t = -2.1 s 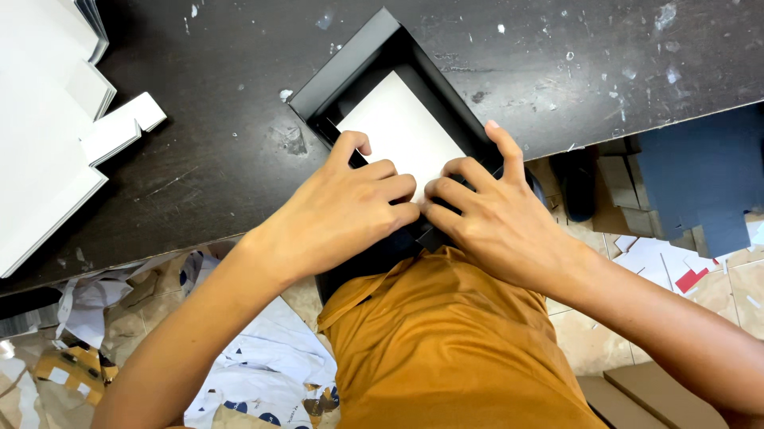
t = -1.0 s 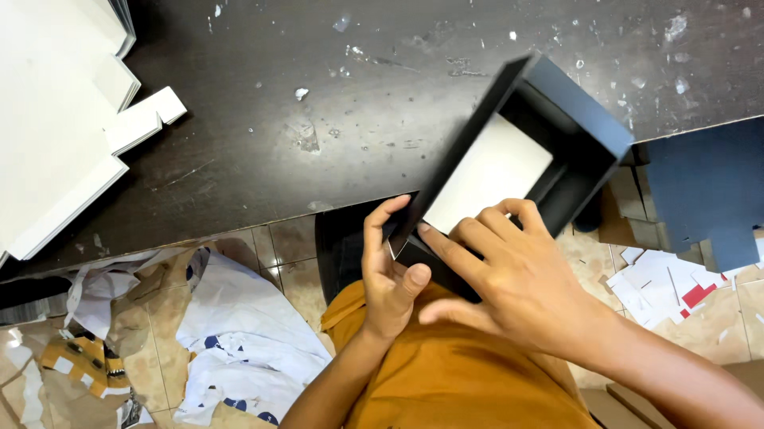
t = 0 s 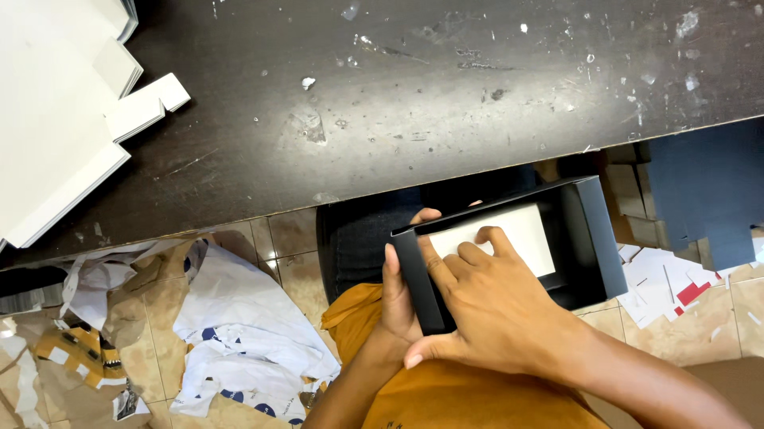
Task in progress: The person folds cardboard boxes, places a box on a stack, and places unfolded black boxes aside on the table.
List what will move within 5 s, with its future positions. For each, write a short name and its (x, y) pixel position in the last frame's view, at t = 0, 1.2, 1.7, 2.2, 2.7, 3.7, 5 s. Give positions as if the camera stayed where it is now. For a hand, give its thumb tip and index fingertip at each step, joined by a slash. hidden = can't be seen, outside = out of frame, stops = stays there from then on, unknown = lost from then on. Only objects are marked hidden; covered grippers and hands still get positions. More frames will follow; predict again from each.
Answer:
black folded box with white base: (511, 250) (512, 255) (506, 268) (502, 281) (498, 292) (503, 268) outside
left hand: (390, 246)/(433, 217) (392, 212)/(444, 195) (389, 222)/(430, 214) (450, 294)/(454, 208) (427, 278)/(443, 248) (385, 387)/(355, 211) (418, 175)/(366, 102)
right hand: (402, 367)/(426, 238) (479, 265)/(433, 240) (533, 278)/(480, 233) (482, 243)/(455, 222) (472, 271)/(443, 241) (672, 323)/(583, 189) outside

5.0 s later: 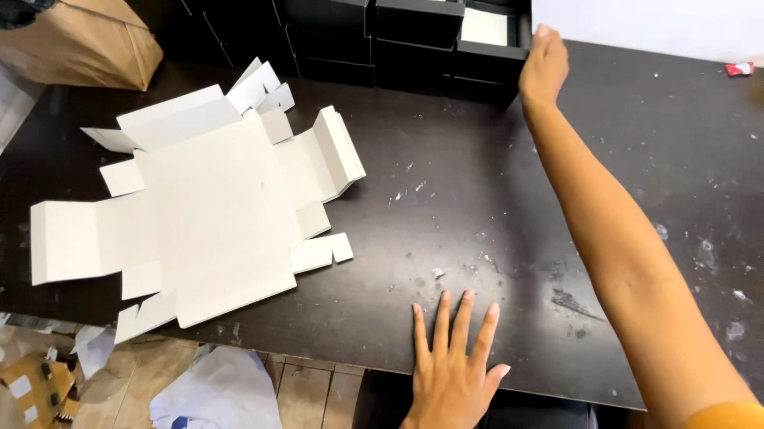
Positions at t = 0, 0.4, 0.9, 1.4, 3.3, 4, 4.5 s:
black folded box with white base: (492, 30) (499, 45) (499, 45) (499, 45) hidden hidden hidden
white and black cardboard box blank: (215, 214) (215, 214) (220, 217) (220, 190) (452, 305) (647, 330) (650, 338)
left hand: (508, 368)/(497, 307) (518, 364)/(504, 306) (517, 362)/(502, 308) (517, 363)/(500, 306) (408, 428)/(390, 405) (386, 406)/(364, 346) outside/(567, 409)
right hand: (547, 28)/(533, 40) (345, 225)/(332, 203) (320, 287)/(296, 238) (306, 210)/(304, 212) unknown

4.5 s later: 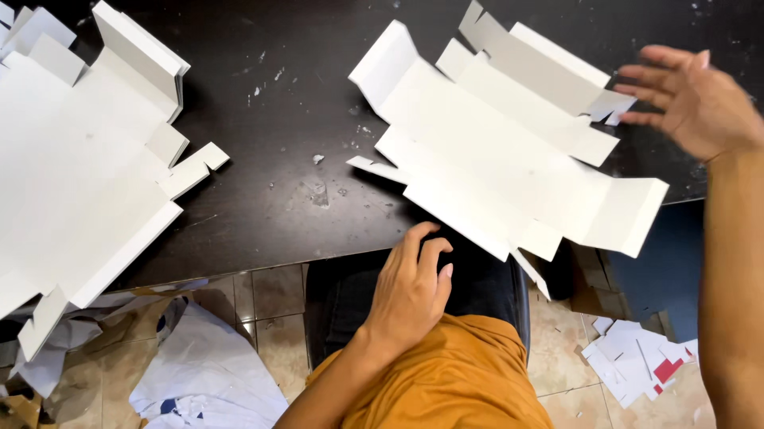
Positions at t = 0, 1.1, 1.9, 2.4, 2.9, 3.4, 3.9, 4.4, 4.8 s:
white and black cardboard box blank: (501, 155) (464, 165) (461, 173) (467, 173) (473, 164) (476, 160) (479, 157) stops
left hand: (446, 267)/(446, 246) (446, 231)/(454, 222) (456, 229)/(459, 230) (413, 244)/(461, 214) (457, 209)/(468, 208) (466, 212)/(478, 201) (438, 205)/(467, 174) (446, 216)/(462, 204) (455, 206)/(467, 198)
right hand: (696, 55)/(647, 55) (504, 233)/(484, 227) (489, 224)/(505, 226) (482, 225)/(489, 226) (518, 233)/(484, 206) (489, 215)/(482, 205) (500, 214)/(481, 202) (499, 217)/(474, 203) (506, 216)/(480, 207)

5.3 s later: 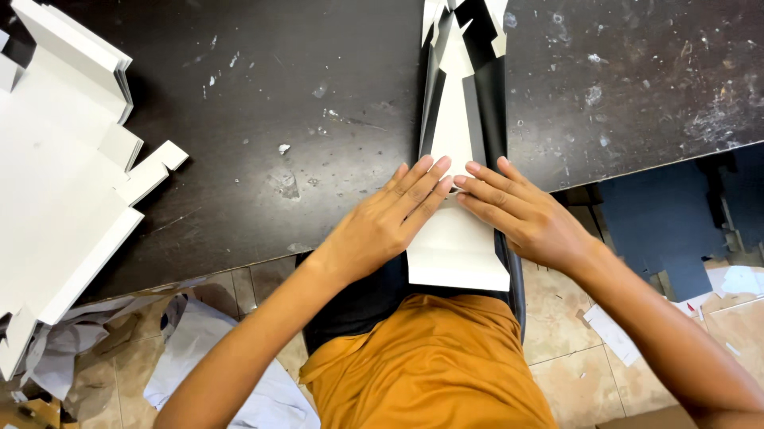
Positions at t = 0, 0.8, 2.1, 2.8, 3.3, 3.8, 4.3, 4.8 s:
white and black cardboard box blank: (458, 131) (456, 134) (472, 140) (424, 158) (423, 156) (425, 148) (428, 152) (436, 144)
left hand: (416, 198)/(452, 178) (418, 206)/(422, 185) (441, 250)/(359, 175) (407, 294)/(419, 220) (420, 235)/(422, 216) (420, 215)/(426, 211) (421, 226)/(403, 191) (423, 212)/(426, 208)
right hand: (490, 201)/(459, 196) (494, 211)/(499, 197) (445, 218)/(412, 216) (460, 212)/(440, 208) (457, 219)/(449, 221) (445, 215)/(440, 204) (447, 210)/(435, 211) (447, 214)/(435, 211)

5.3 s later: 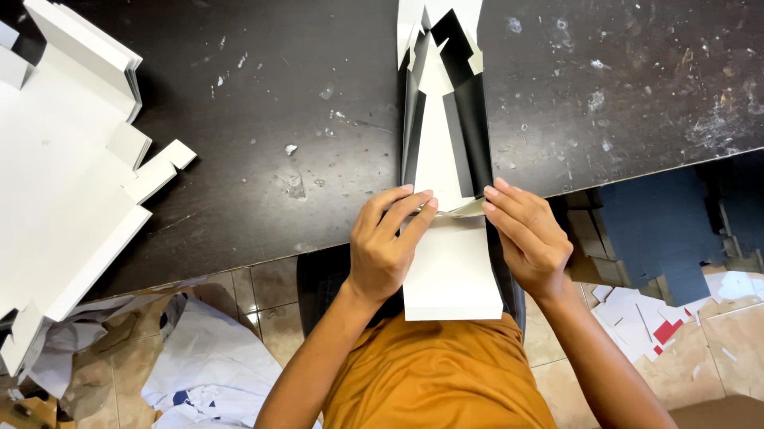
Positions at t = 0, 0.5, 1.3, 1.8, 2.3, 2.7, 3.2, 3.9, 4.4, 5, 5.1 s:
white and black cardboard box blank: (442, 143) (445, 139) (455, 148) (451, 148) (467, 156) (480, 164) (463, 158) (452, 148) (454, 140) (453, 133) (454, 133)
left hand: (429, 207)/(434, 204) (436, 202)/(434, 209) (474, 271)/(383, 206) (454, 245)/(371, 197) (446, 251)/(365, 198) (439, 286)/(356, 207) (406, 246)/(408, 254) (417, 252)/(446, 206) (406, 210)/(448, 200) (425, 200)/(440, 193) (438, 189)/(439, 196)
right hand: (485, 211)/(481, 207) (485, 235)/(486, 203) (468, 236)/(477, 238) (452, 246)/(476, 245) (446, 256)/(465, 252) (446, 271)/(451, 256) (511, 288)/(475, 230) (481, 210)/(473, 210) (466, 206)/(462, 203) (465, 192)/(462, 197) (463, 197)/(462, 187)

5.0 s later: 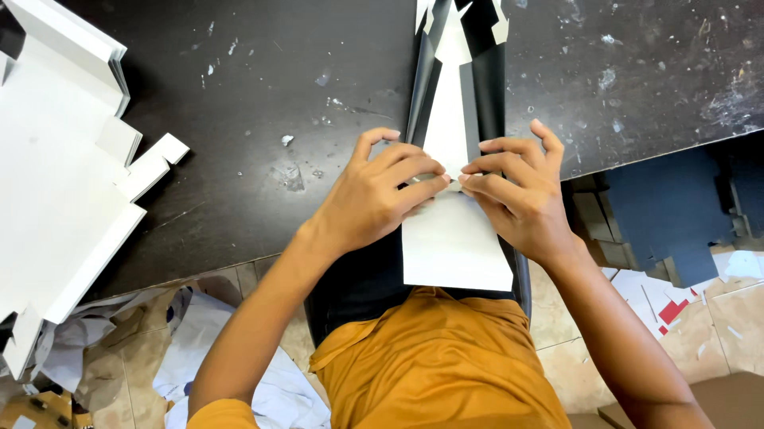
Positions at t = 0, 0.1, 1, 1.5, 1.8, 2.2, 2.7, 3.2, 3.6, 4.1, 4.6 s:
white and black cardboard box blank: (454, 119) (455, 118) (442, 115) (439, 117) (441, 117) (442, 113) (441, 112) (439, 113) (438, 127) (442, 128) (439, 120)
left hand: (426, 190)/(441, 182) (439, 178)/(441, 185) (443, 173)/(450, 172) (448, 179)/(466, 176) (449, 178)/(466, 177) (445, 177)/(463, 179) (448, 181)/(465, 178) (439, 170)/(445, 177) (442, 189)/(425, 204) (448, 207)/(433, 204) (353, 211)/(399, 185)
right hand: (467, 180)/(464, 186) (466, 186)/(464, 175) (459, 175)/(455, 165) (458, 179)/(463, 148) (494, 202)/(483, 173) (485, 187)/(484, 176) (486, 184)/(479, 169) (480, 181)/(471, 173) (481, 204)/(473, 192) (481, 212)/(470, 200) (486, 220)/(471, 197)

